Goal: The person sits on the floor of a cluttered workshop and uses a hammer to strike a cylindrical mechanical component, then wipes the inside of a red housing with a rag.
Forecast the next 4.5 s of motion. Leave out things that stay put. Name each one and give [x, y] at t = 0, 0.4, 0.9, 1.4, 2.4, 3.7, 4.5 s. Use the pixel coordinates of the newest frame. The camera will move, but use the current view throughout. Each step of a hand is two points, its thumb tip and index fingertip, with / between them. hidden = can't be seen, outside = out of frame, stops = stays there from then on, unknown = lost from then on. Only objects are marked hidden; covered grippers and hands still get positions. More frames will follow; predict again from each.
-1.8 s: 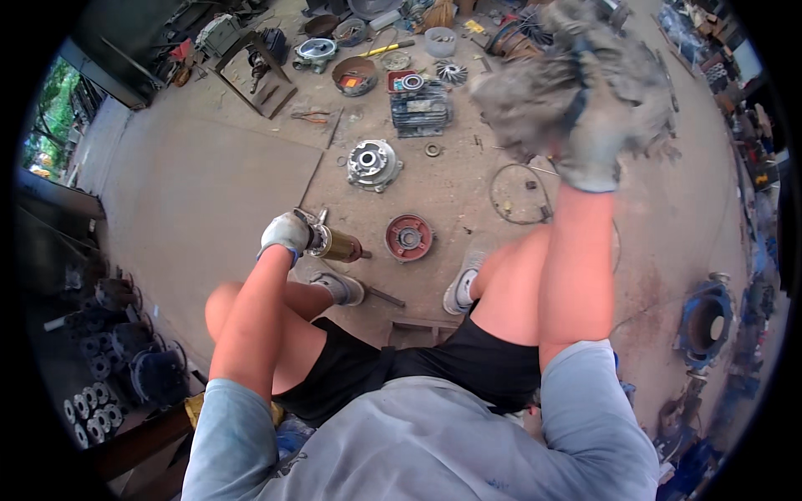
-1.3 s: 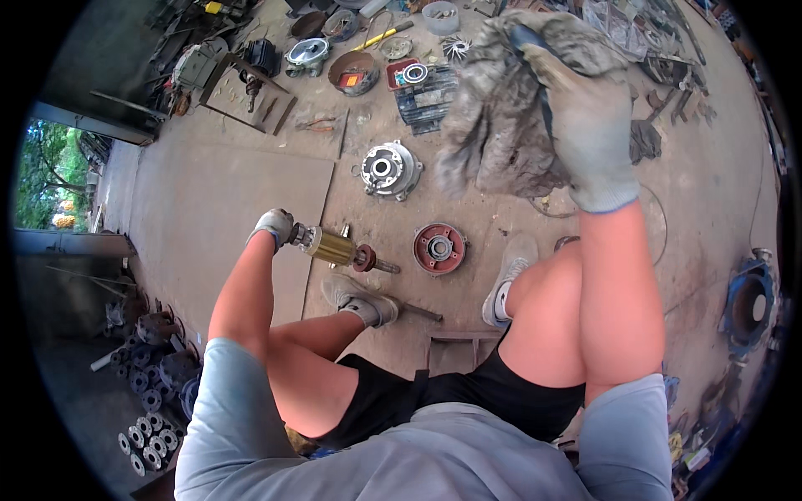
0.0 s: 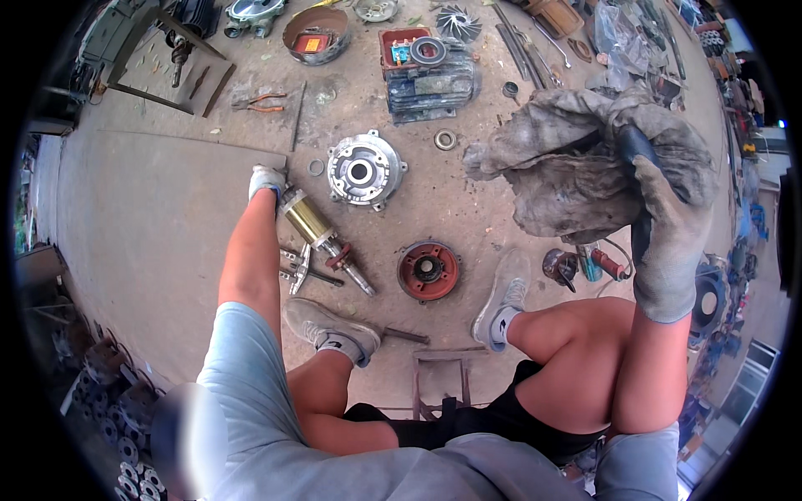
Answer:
dirty grey rag: [579, 163] [601, 178] [660, 235] [683, 248] hidden [460, 448] [398, 499]
red and blue round housing: [429, 269] [429, 269] [420, 263] [427, 256] [458, 490] outside outside
left hand: [278, 173]/[263, 173] [276, 171]/[256, 157] [409, 264]/[382, 243] [409, 261]/[408, 260] [323, 495]/[319, 445] outside/[310, 488] outside
right hand: [641, 163]/[639, 111] [646, 170]/[632, 127] [684, 213]/[684, 187] [704, 224]/[696, 204] [767, 199]/[775, 168] [504, 456]/[543, 407] [414, 495]/[383, 498]

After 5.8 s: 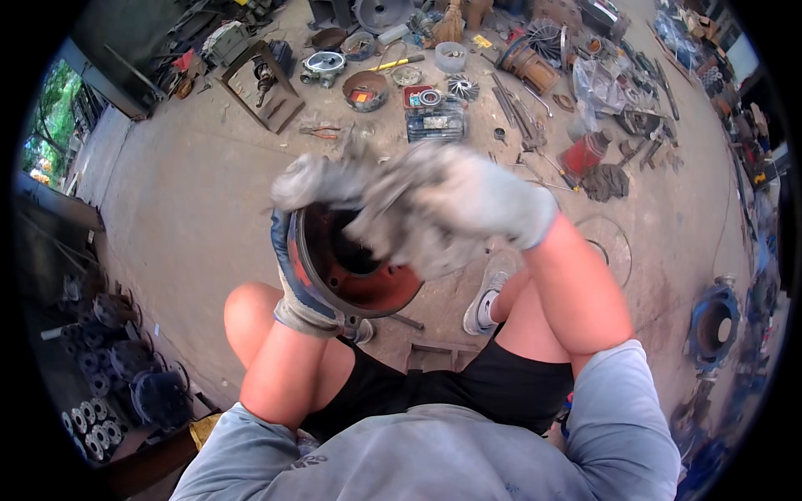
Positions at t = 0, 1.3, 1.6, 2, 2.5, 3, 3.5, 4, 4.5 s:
dirty grey rag: [382, 207] [431, 132] [352, 202] [340, 213] [350, 246] [409, 214] [334, 260] [439, 225] [376, 245]
red and blue round housing: [353, 259] [331, 243] [321, 266] [324, 264] [334, 275] [335, 261] [321, 255] [345, 262] [333, 255]
left hand: [310, 203]/[337, 169] [258, 207]/[301, 177] [262, 206]/[314, 168] [261, 215]/[314, 179] [279, 214]/[331, 186] [285, 215]/[331, 193] [302, 213]/[349, 191] [288, 218]/[343, 190] [302, 205]/[353, 191]
right hand: [421, 196]/[396, 192] [456, 154]/[454, 144] [374, 241]/[358, 216] [362, 243]/[353, 225] [348, 243]/[354, 227] [414, 209]/[393, 192] [360, 286]/[354, 276] [445, 262]/[421, 227] [388, 267]/[365, 255]

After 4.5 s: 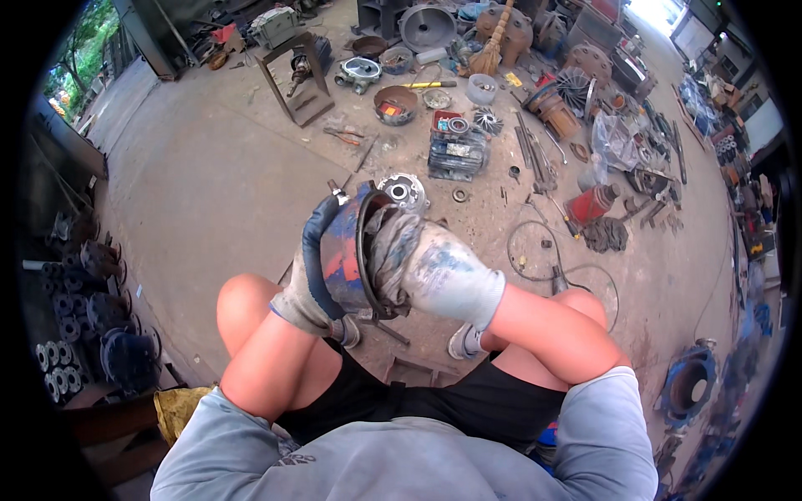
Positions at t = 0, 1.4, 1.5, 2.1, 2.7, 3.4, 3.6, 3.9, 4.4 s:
dirty grey rag: [395, 250] [404, 271] [403, 271] [448, 300] [482, 219] [467, 175] [379, 204] [387, 212] [376, 202]
red and blue round housing: [353, 253] [370, 260] [370, 260] [410, 243] [341, 211] [340, 235] [332, 235] [353, 244] [369, 249]
left hand: [333, 199]/[384, 196] [354, 212]/[411, 216] [359, 216]/[413, 218] [405, 314]/[396, 168] [280, 185]/[320, 157] [280, 196]/[328, 170] [285, 193]/[335, 170] [313, 208]/[361, 183] [406, 255]/[396, 195]
right hand: [403, 274]/[383, 258] [415, 303]/[395, 281] [413, 304]/[393, 283] [433, 236]/[394, 206] [525, 197]/[479, 178] [440, 225]/[445, 196] [375, 258]/[368, 235] [371, 253]/[373, 234] [385, 238]/[383, 231]

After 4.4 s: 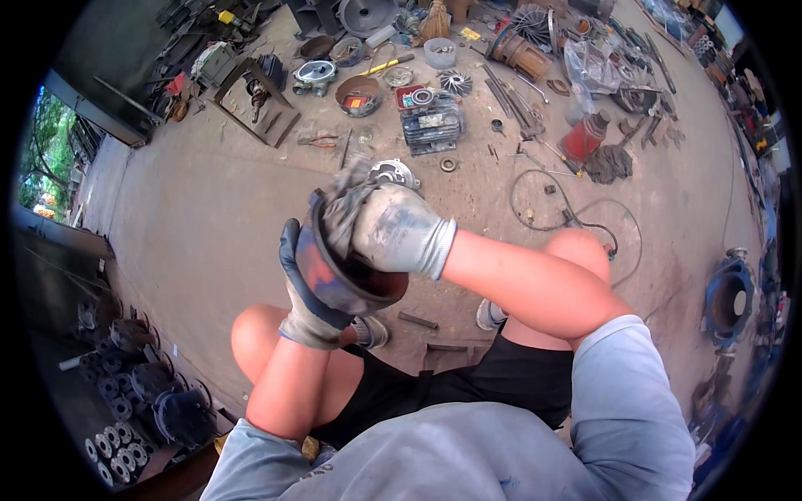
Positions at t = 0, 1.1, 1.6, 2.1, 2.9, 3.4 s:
dirty grey rag: [347, 207] [377, 185] [433, 165] [369, 263] [488, 292] [408, 253]
red and blue round housing: [345, 261] [358, 251] [306, 263] [330, 278] [403, 219] [368, 262]
left hand: [380, 258]/[359, 196] [314, 211]/[366, 185] [232, 240]/[272, 199] [301, 234]/[346, 211] [418, 257]/[349, 152] [350, 227]/[378, 206]
right hand: [366, 240]/[364, 233] [391, 212]/[388, 193] [450, 189]/[444, 162] [415, 270]/[386, 264] [441, 235]/[416, 201] [414, 304]/[370, 274]

